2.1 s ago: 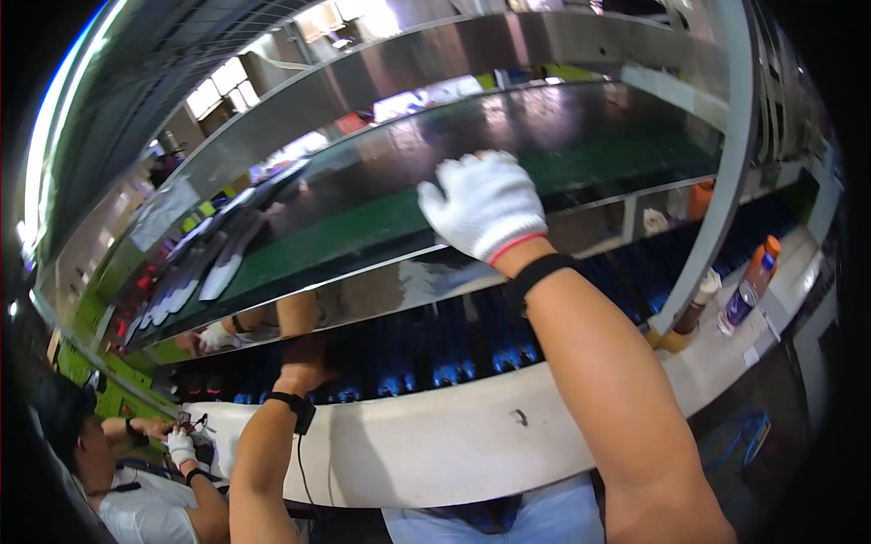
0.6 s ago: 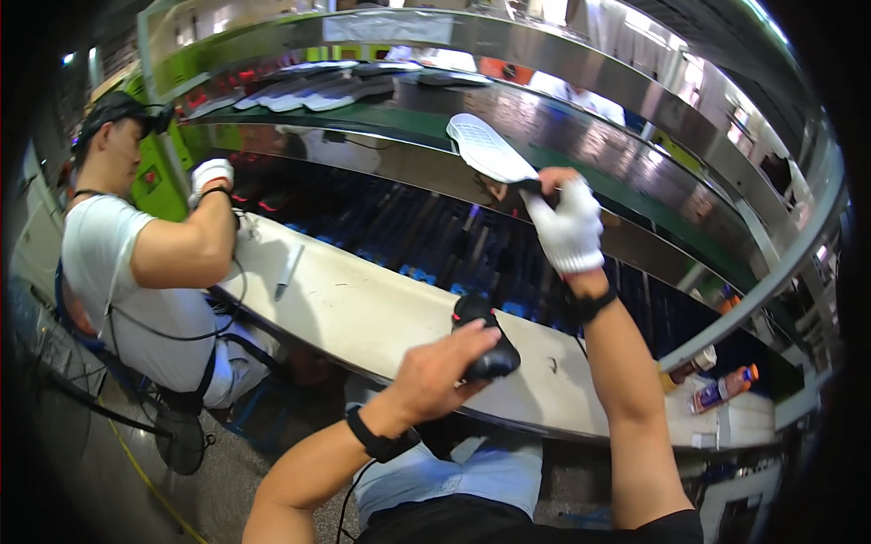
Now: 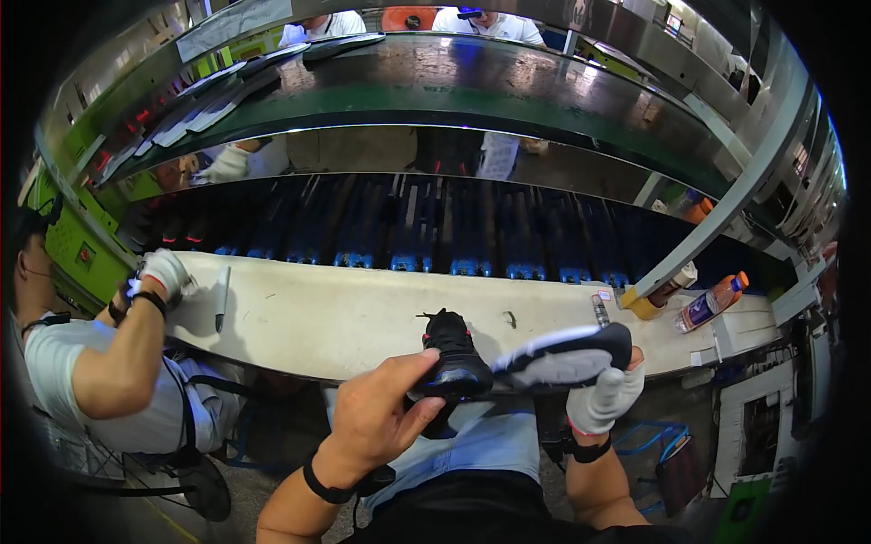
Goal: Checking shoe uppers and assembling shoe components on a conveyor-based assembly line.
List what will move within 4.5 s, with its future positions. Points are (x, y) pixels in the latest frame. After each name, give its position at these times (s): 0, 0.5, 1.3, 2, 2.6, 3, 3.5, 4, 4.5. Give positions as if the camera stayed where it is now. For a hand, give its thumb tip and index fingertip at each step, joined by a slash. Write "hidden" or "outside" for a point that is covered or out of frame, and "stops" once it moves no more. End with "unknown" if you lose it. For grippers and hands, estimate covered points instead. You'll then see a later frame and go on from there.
black shoe upper with red trim: (450, 358) (450, 371) (404, 370) (360, 388) (444, 371) (445, 382) (428, 379) (344, 347) (381, 327)
white and black shoe sole: (561, 359) (454, 430) (389, 422) (366, 421) (446, 414) (447, 436) (440, 423) (371, 344) (405, 313)
left hand: (441, 400)/(435, 359) (458, 446)/(425, 427) (406, 444)/(376, 364) (342, 452)/(322, 395) (466, 419)/(431, 404) (458, 430)/(427, 412) (374, 399)/(370, 358) (359, 380)/(352, 303) (385, 354)/(370, 283)
right hand: (615, 373)/(587, 350) (472, 448)/(498, 420) (391, 442)/(421, 425) (405, 414)/(429, 399) (452, 458)/(489, 371) (465, 461)/(492, 404) (588, 353)/(564, 346) (356, 390)/(365, 272) (410, 289)/(423, 244)

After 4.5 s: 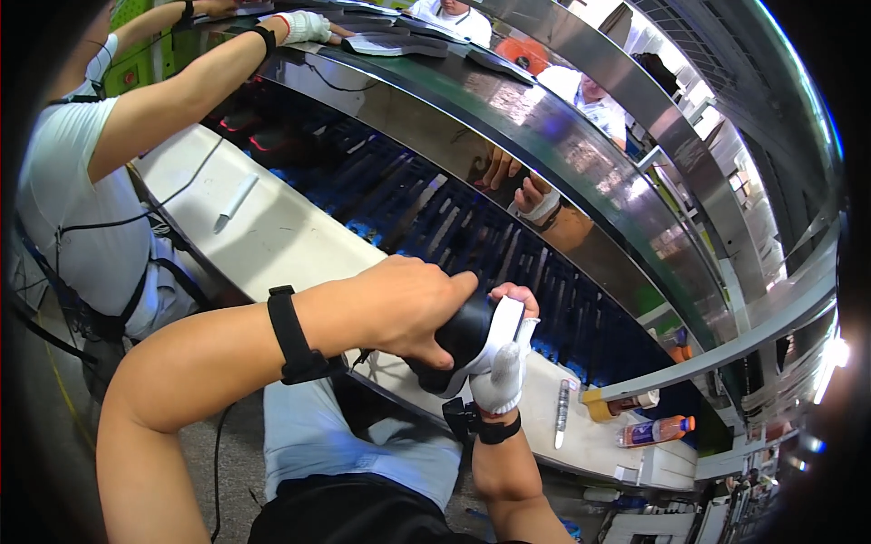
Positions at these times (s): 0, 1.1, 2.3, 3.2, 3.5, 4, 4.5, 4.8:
black shoe upper with red trim: (460, 340) (389, 373) (657, 382) (765, 152) (765, 152) hidden hidden hidden
white and black shoe sole: (495, 340) (360, 419) (604, 391) (756, 159) (756, 159) hidden hidden hidden
white and black shoe sole: (395, 46) (395, 46) (395, 46) (395, 46) (431, 66) (459, 72) (481, 84) (552, 160)
left hand: (438, 361)/(453, 296) (357, 436)/(374, 359) (385, 372)/(381, 372) (353, 53)/(354, 58) (402, 68)/(399, 66) (468, 101)/(468, 98) (507, 116)/(511, 106) (458, 245)/(459, 240)
right hand: (508, 323)/(511, 288) (376, 430)/(401, 438) (714, 335)/(693, 286) (543, 150)/(560, 159) (538, 158)/(561, 172) (532, 170)/(564, 151) (539, 188)/(567, 137) (548, 196)/(557, 158)

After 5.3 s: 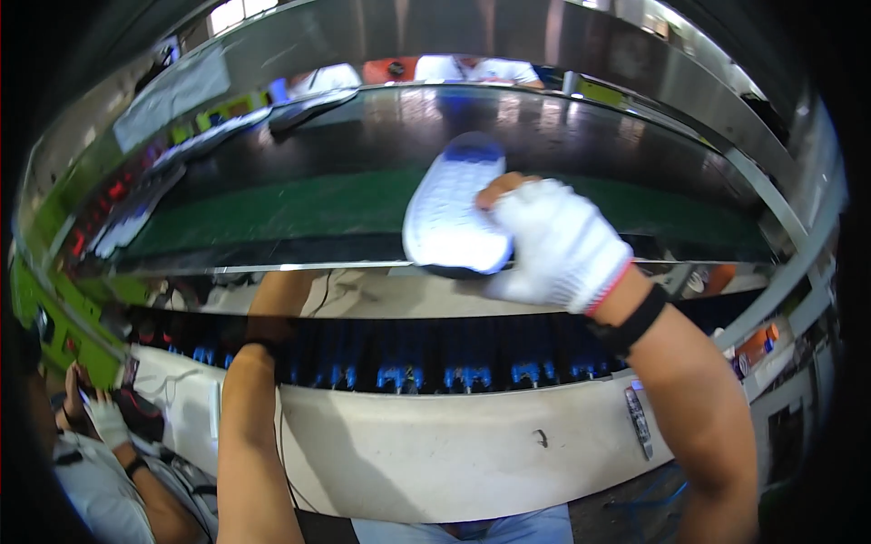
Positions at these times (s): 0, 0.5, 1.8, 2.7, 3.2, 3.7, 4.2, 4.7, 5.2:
black shoe upper with red trim: (299, 425) (490, 524) outside (408, 529) (383, 533) outside outside outside (391, 532)
white and black shoe sole: (459, 207) (445, 196) outside outside (389, 542) outside outside outside (505, 476)
left hand: (295, 333)/(290, 310) (462, 520)/(474, 463) outside outside/(346, 521) outside/(328, 517) outside outside outside outside/(385, 469)
right hand: (473, 277)/(492, 207) (472, 265)/(491, 213) outside outside/(469, 530) (420, 543)/(442, 528) outside outside (585, 480)/(554, 477) (509, 527)/(488, 447)

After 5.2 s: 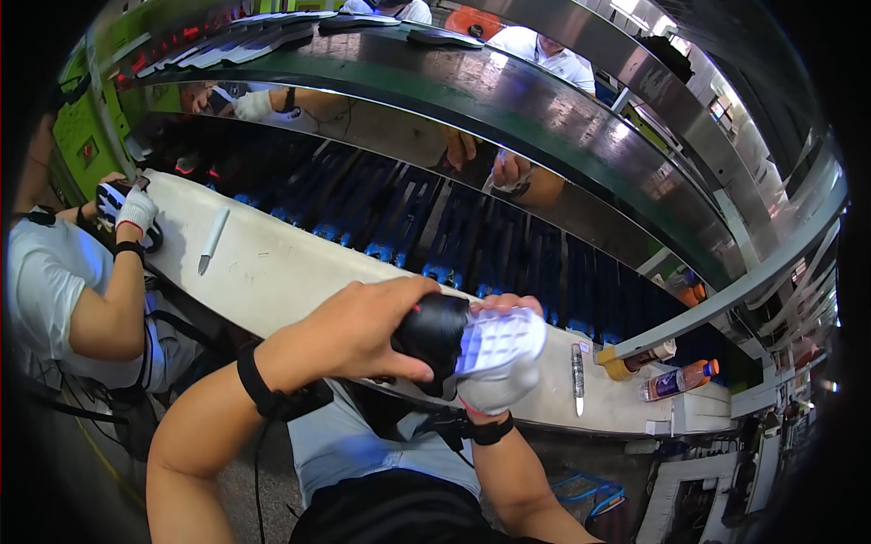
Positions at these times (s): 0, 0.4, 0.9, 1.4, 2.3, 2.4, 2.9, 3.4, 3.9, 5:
black shoe upper with red trim: (433, 337) (480, 344) (522, 416) (414, 394) (380, 388) (376, 376) (789, 228) (640, 33) stops
white and black shoe sole: (498, 348) (517, 341) (540, 416) (415, 447) (386, 424) (377, 415) (758, 234) (628, 49) stops
left hand: (421, 376)/(433, 292) (469, 372)/(477, 300) (483, 427)/(518, 376) (406, 502)/(431, 386) (350, 451)/(334, 387) (358, 456)/(332, 385) unknown
right hand: (525, 347)/(513, 295) (535, 352)/(515, 286) (527, 427)/(551, 414) (418, 428)/(451, 406) (453, 361)/(434, 358) (468, 396)/(457, 363) (766, 354)/(772, 333) (582, 138)/(604, 135) (579, 167)/(601, 162) (575, 159)/(597, 163)

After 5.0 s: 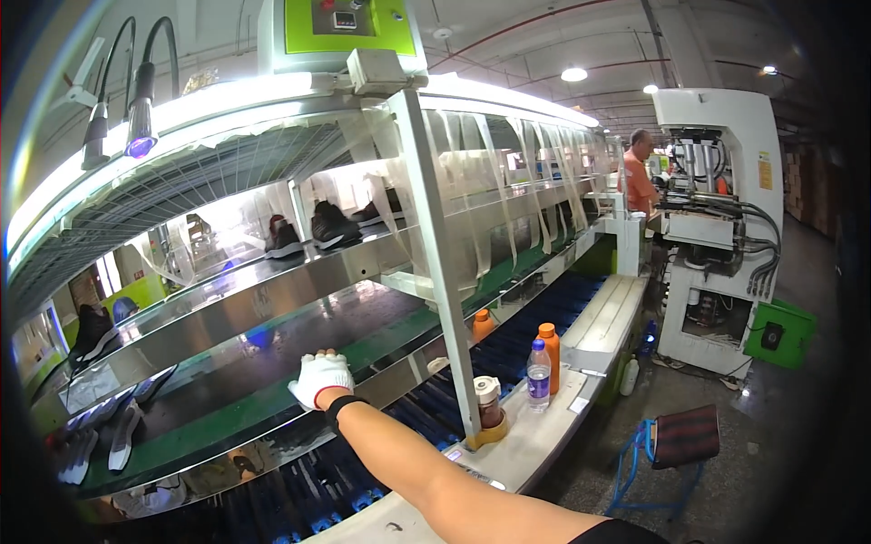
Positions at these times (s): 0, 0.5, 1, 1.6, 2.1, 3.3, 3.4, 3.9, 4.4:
black shoe upper with red trim: hidden hidden (185, 538) (185, 538) (185, 538) (196, 531) (220, 532) outside outside
left hand: outside outside outside outside outside outside/(206, 531) outside/(223, 533) outside outside
right hand: (295, 383)/(313, 364) (302, 382)/(322, 362) (306, 382)/(329, 358) (303, 381)/(325, 358) (298, 374)/(319, 366) (242, 403)/(259, 405) (244, 403)/(261, 405) (249, 408)/(265, 397) (147, 461)/(157, 451)

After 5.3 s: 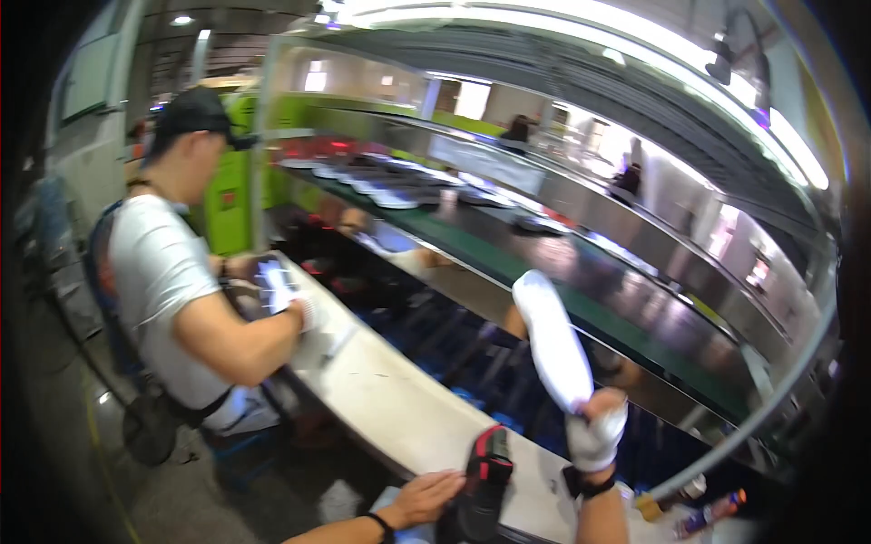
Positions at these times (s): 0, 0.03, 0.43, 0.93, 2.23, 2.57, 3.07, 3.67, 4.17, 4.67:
black shoe upper with red trim: (483, 483) (485, 485) (485, 485) (485, 485) (476, 475) (524, 476) (520, 494) (566, 521) (517, 490) (495, 482)
white and black shoe sole: (553, 343) (560, 365) (528, 464) (561, 473) (539, 467) (560, 476) (558, 474) (552, 473) (553, 474) (546, 472)
left hand: (459, 502)/(475, 479) (449, 501)/(466, 480) (445, 509)/(456, 481) outside/(607, 537) (473, 526)/(491, 522) (529, 477)/(531, 434) (502, 494)/(508, 448) outside/(560, 539) (503, 484)/(497, 448) (446, 474)/(425, 424)
right hand: (582, 401)/(584, 392) (577, 434)/(581, 425) (537, 509)/(547, 496) (554, 506)/(559, 513) (535, 513)/(543, 512) (555, 507)/(558, 515) (549, 506)/(555, 514) (543, 507)/(549, 511) (540, 508)/(550, 513) (531, 512)/(544, 511)

